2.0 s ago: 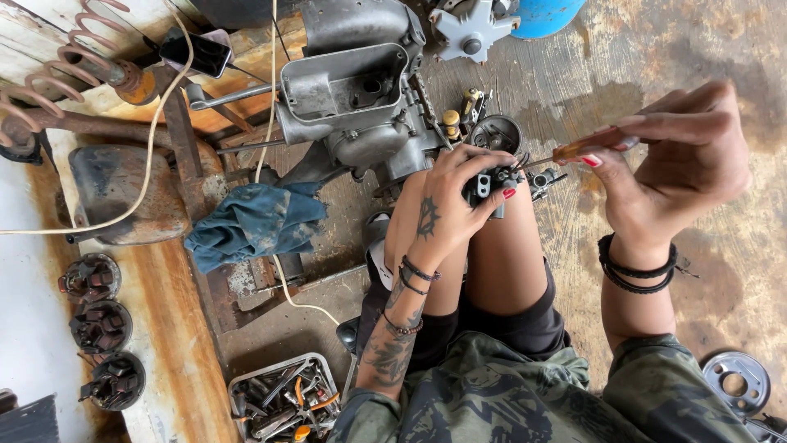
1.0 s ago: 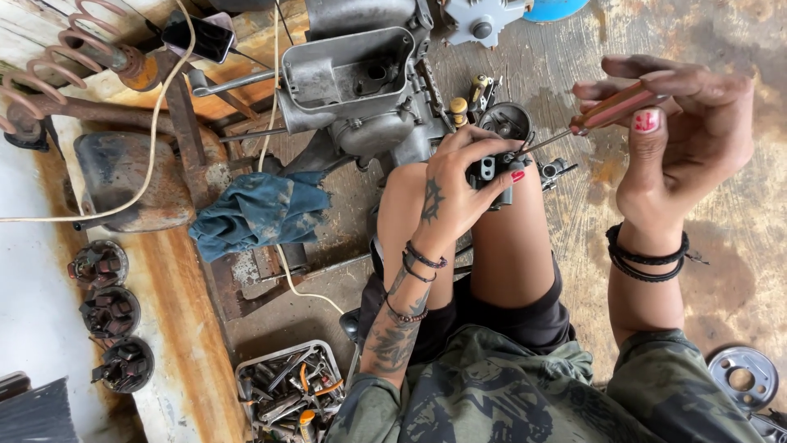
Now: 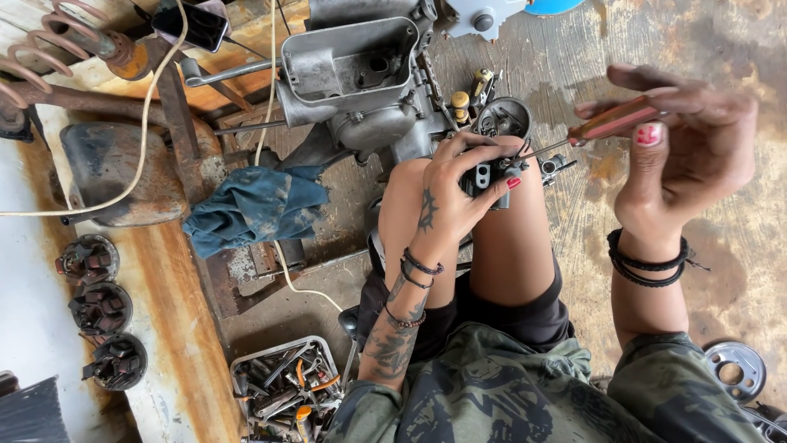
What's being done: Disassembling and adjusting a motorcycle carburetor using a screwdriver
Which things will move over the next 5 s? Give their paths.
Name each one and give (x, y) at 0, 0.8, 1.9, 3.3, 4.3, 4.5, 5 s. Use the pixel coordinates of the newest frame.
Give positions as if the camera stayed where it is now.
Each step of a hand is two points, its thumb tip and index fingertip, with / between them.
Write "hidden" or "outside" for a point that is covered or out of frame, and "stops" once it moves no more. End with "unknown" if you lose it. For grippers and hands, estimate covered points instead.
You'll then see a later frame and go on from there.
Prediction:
red-orange handled screwdriver: (593, 128) (567, 127) (574, 128) (582, 123) (591, 114) (582, 126) (576, 123)
right hand: (650, 121)/(660, 105) (608, 120)/(593, 103) (610, 129)/(600, 94) (599, 125)/(608, 84) (579, 110)/(641, 83) (600, 121)/(607, 80) (583, 127)/(596, 97)

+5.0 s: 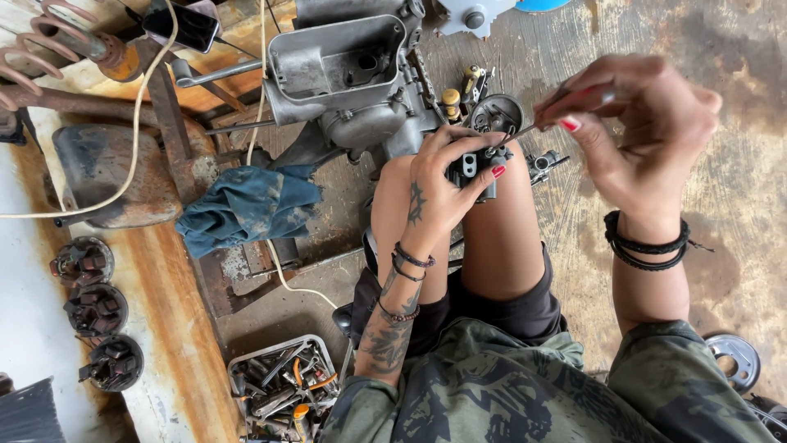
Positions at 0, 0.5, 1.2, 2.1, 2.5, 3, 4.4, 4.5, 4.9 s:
small metal carburetor: (480, 166) (479, 171) (478, 171) (458, 167) (451, 164) stops
red-orange handled screwdriver: (556, 113) (575, 113) (569, 129) (618, 164) (575, 121) (518, 111) (501, 95) (503, 100) (660, 65)
left hand: (501, 162)/(500, 138) (502, 167)/(497, 145) (501, 168)/(496, 146) (482, 166)/(477, 144) (473, 158)/(469, 137) stops
right hand: (562, 117)/(575, 88) (602, 118)/(606, 74) (599, 132)/(606, 99) (656, 158)/(681, 126) (608, 124)/(636, 88) (537, 124)/(553, 76) (474, 101)/(523, 69) (474, 102)/(525, 71) (699, 37)/(714, 11)

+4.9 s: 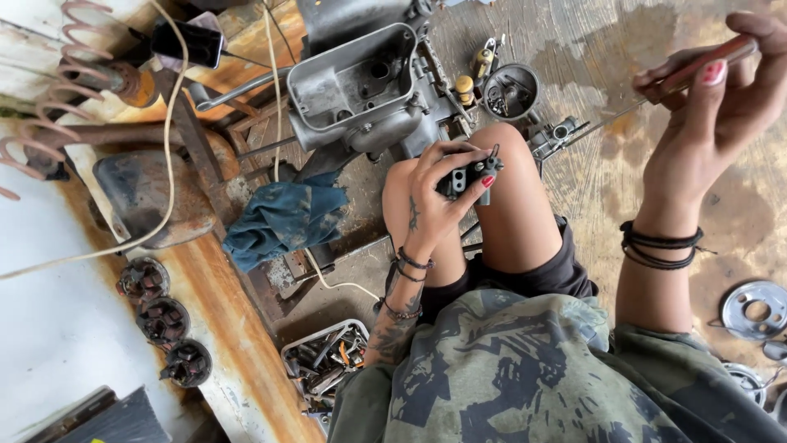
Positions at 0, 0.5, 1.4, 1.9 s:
red-orange handled screwdriver: (670, 84) (554, 82) hidden hidden
yellow-handled screwdriver: (465, 90) (465, 90) (465, 91) (583, 5)
right hand: (707, 61)/(723, 28) (552, 74)/(568, 72) (465, 109)/(460, 79) (571, 10)/outside

